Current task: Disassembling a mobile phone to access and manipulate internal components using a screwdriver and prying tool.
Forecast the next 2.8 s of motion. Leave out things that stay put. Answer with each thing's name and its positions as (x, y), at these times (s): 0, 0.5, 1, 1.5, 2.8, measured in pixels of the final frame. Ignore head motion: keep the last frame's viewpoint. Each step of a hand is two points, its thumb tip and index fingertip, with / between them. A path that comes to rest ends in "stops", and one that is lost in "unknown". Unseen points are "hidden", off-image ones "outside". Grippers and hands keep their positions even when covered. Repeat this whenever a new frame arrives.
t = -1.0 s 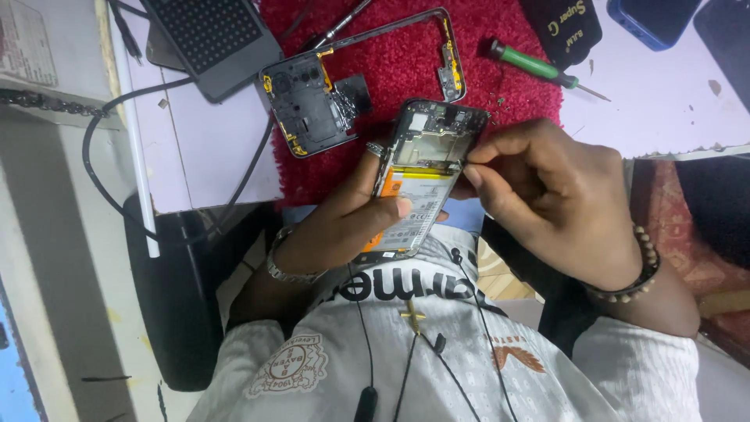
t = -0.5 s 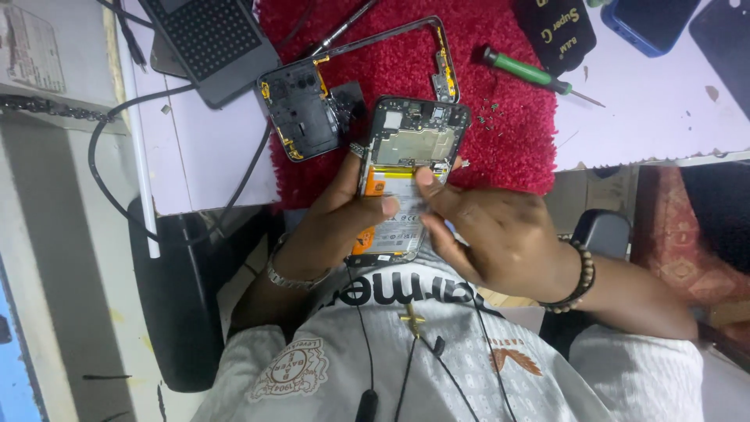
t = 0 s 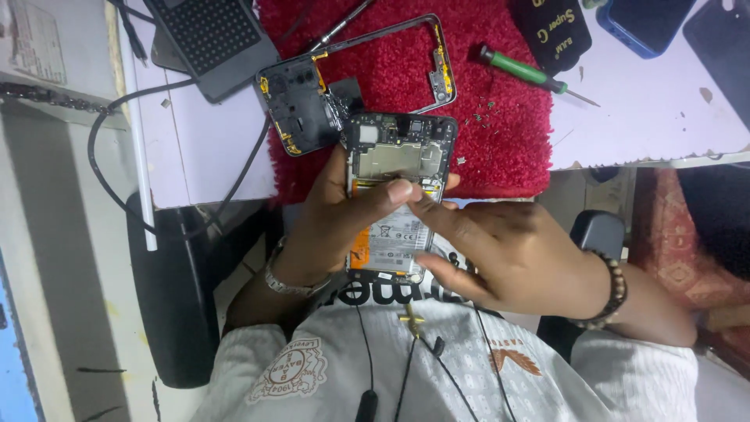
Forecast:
opened phone with exposed battery: (396, 197) (412, 195) (416, 190) (422, 204) (409, 185)
thin metal prying tool: hidden hidden (488, 148) (532, 130) (467, 175)
left hand: (405, 189)/(405, 149) (426, 188)/(422, 145) (429, 190)/(423, 148) (428, 207)/(421, 181) (418, 183)/(409, 152)
right hand: (421, 262)/(416, 200) (577, 159)/(533, 148) (502, 162)/(497, 150) (518, 134)/(535, 130) (490, 180)/(484, 174)

